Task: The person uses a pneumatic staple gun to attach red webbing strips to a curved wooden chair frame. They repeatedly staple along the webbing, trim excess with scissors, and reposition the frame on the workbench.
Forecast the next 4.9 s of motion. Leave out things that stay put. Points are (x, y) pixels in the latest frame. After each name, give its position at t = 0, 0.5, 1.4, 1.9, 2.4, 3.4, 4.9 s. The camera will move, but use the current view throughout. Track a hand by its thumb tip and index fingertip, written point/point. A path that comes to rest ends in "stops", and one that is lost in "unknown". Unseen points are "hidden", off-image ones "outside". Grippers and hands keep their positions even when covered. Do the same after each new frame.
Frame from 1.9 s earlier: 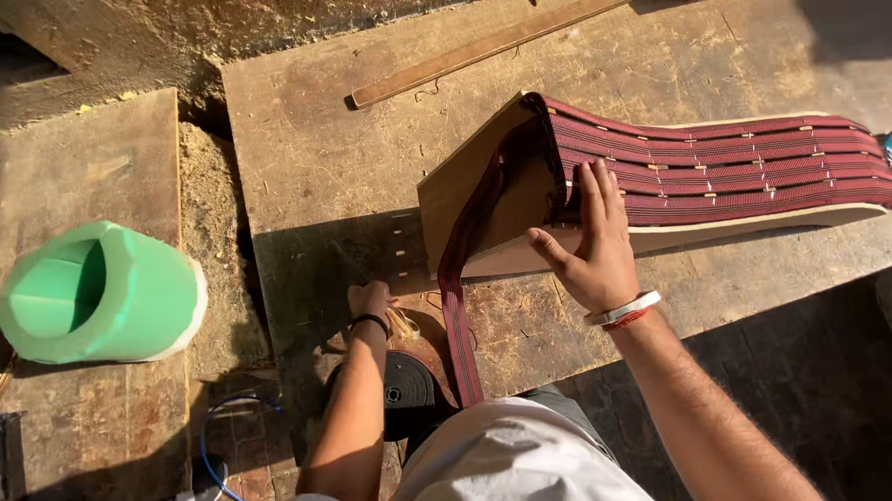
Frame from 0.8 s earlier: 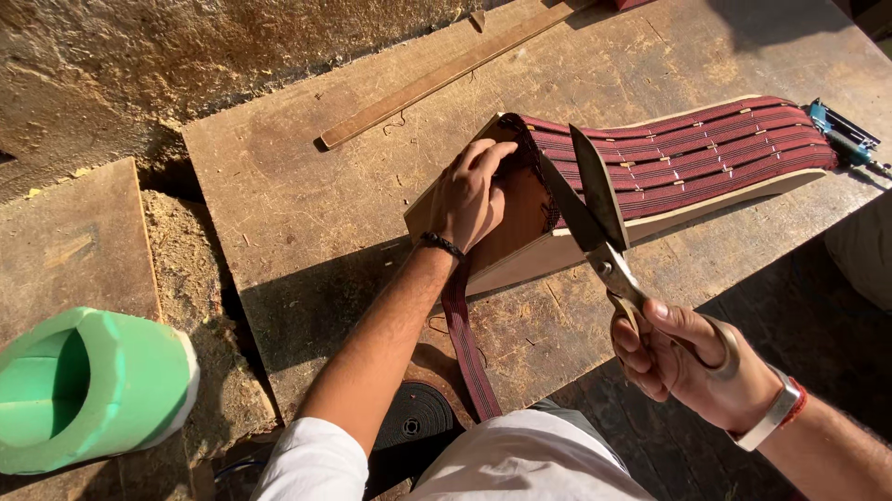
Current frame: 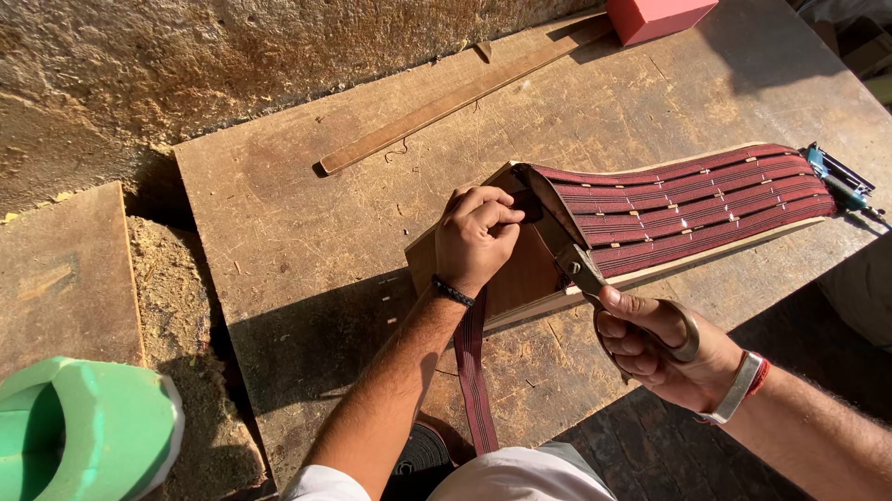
large brass-handled scissors: (585, 273) (570, 284) (418, 349) (438, 345) (420, 383) stops
roll of red and black webbing: (418, 459) (418, 459) (430, 432) (457, 422) (443, 419) (468, 470) (372, 448)
left hand: (513, 216)/(512, 219) (485, 230)/(489, 235) (414, 418)/(341, 406) (453, 427)/(415, 402) (443, 437)/(417, 393) (398, 466)/(404, 437) (330, 450)/(350, 398)
right hand: (617, 281)/(627, 327) (591, 301)/(612, 337) (432, 369)/(458, 377) (476, 354)/(471, 334) (469, 440)/(468, 397) (489, 499)/(457, 445) outside/(404, 412)

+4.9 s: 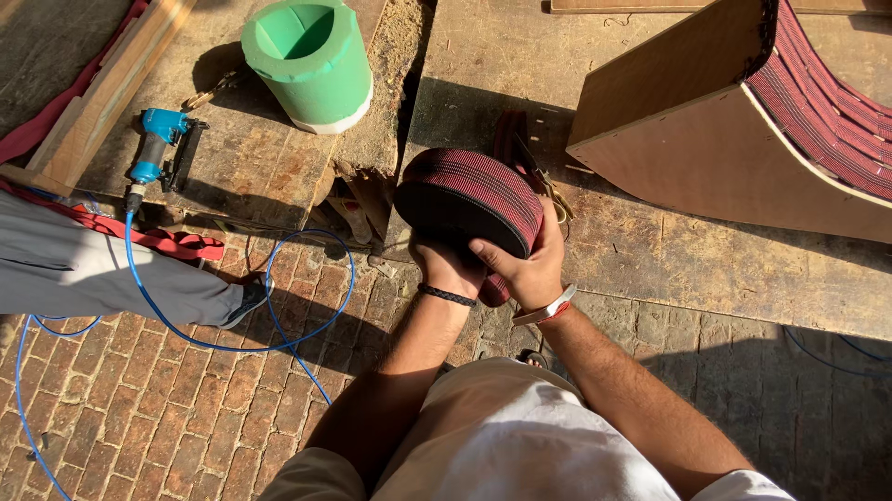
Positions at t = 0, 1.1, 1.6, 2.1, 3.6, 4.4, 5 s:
roll of red and black webbing: (470, 203) (821, 201) (585, 223) (513, 223) (536, 215) (557, 237) (577, 209)
left hand: (422, 223)/(454, 203) (284, 165)/(273, 156) (520, 226)/(509, 165) (442, 189)/(465, 184) (467, 213)/(498, 196) (528, 202)/(537, 203) (523, 205)/(531, 206)
right hand: (473, 244)/(511, 186) (840, 239)/(820, 202) (587, 244)/(615, 206) (521, 237)/(559, 182) (552, 219)/(608, 181) (550, 261)/(577, 216) (585, 229)/(629, 203)

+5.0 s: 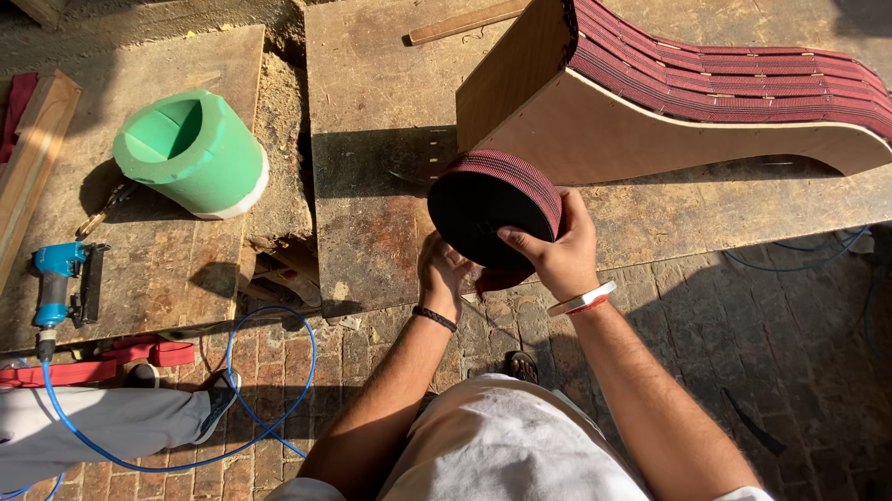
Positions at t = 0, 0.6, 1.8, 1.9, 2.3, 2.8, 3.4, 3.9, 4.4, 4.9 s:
roll of red and black webbing: (493, 212) (500, 248) (800, 269) (813, 254) (782, 235) (746, 241) (753, 243) (735, 244) (741, 240) (736, 246)
blue pneumatic staple gun: hidden outside outside outside outside (842, 157) (854, 224) (843, 217) (862, 212) (854, 222)
left hand: (447, 222)/(457, 220) (439, 217)/(471, 200) (801, 275)/(823, 269) (813, 269)/(833, 259) (776, 257)/(788, 241) (747, 248)/(742, 211) (753, 243)/(747, 219) (735, 251)/(725, 224) (742, 248)/(732, 220) (741, 254)/(725, 240)
right hand: (501, 229)/(533, 193) (509, 270)/(541, 210) (768, 280)/(868, 226) (779, 273)/(874, 212) (765, 251)/(797, 191) (782, 205)/(799, 165) (827, 262)/(833, 261) (819, 255)/(809, 248) (820, 247)/(815, 247) (821, 257)/(811, 250)

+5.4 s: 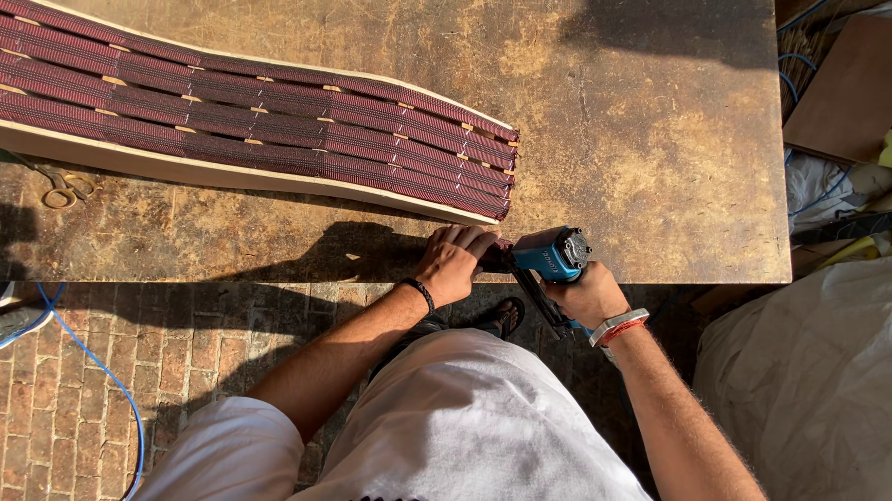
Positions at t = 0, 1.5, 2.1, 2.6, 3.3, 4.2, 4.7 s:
roll of red and black webbing: (489, 256) (452, 246) (447, 223) (452, 216) (452, 217) (397, 283) (322, 310)
blue pneumatic staple gun: (552, 264) (570, 215) (582, 195) (586, 192) (584, 193) hidden hidden
left hand: (464, 268)/(490, 235) (456, 262)/(449, 224) (455, 244)/(430, 207) (459, 237)/(436, 197) (456, 238)/(435, 197) (373, 294)/(343, 269) (292, 317)/(273, 289)
right hand: (546, 291)/(551, 283) (562, 236)/(577, 233) (573, 216)/(587, 220) (577, 215)/(588, 213) (570, 217)/(575, 211) (449, 235)/(443, 209) (329, 304)/(297, 261)

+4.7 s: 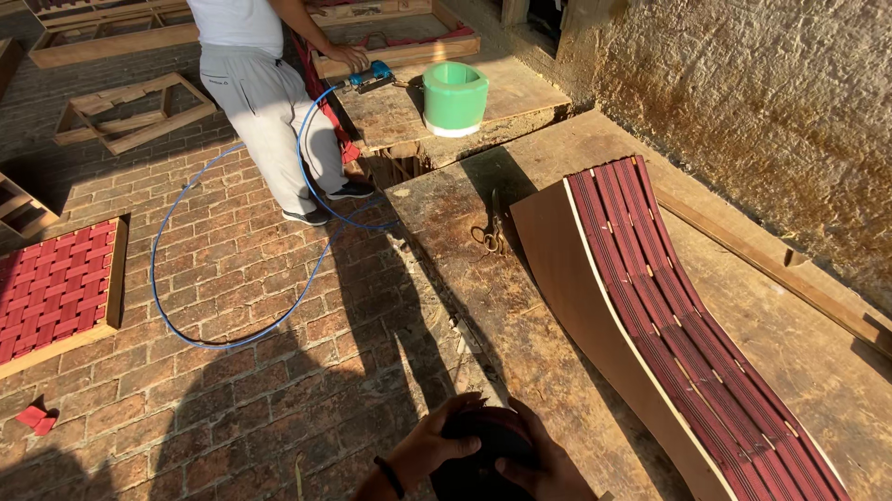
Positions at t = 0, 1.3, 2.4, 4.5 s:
roll of red and black webbing: (485, 454) (479, 243) (531, 82) (531, 82)
left hand: (480, 438)/(481, 397) (487, 228)/(492, 224) (461, 221)/(466, 201) (479, 285)/(501, 290)
right hand: (499, 461)/(510, 400) (500, 312)/(521, 315) (517, 211)/(520, 212) (426, 166)/(437, 179)

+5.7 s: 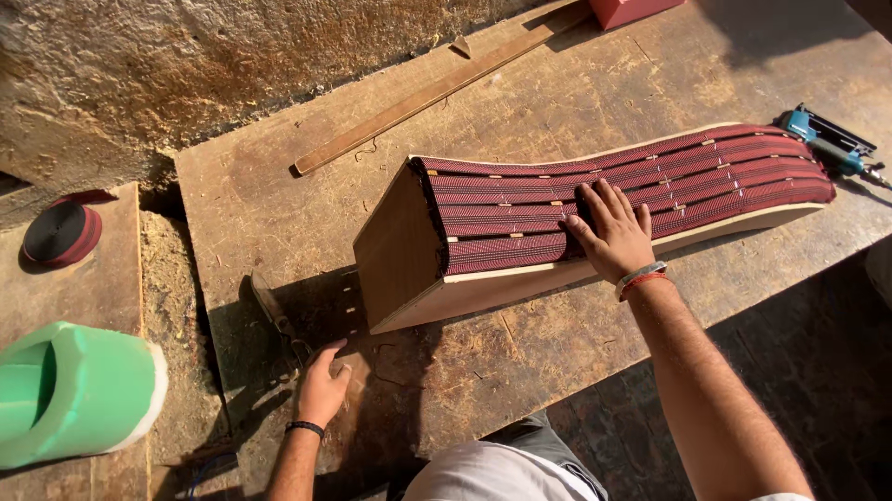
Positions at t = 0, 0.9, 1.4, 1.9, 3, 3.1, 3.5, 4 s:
curved wooden chair frame with red webbing: (585, 216) (557, 207) (552, 254) (625, 362) outside outside outside outside
left hand: (351, 359)/(345, 333) (465, 217)/(461, 203) (460, 197)/(472, 184) (584, 273)/(605, 268) outside outside outside outside
right hand: (571, 219)/(587, 184) (587, 195)/(603, 196) (585, 272)/(604, 273) (639, 394)/(642, 400) outside outside outside outside

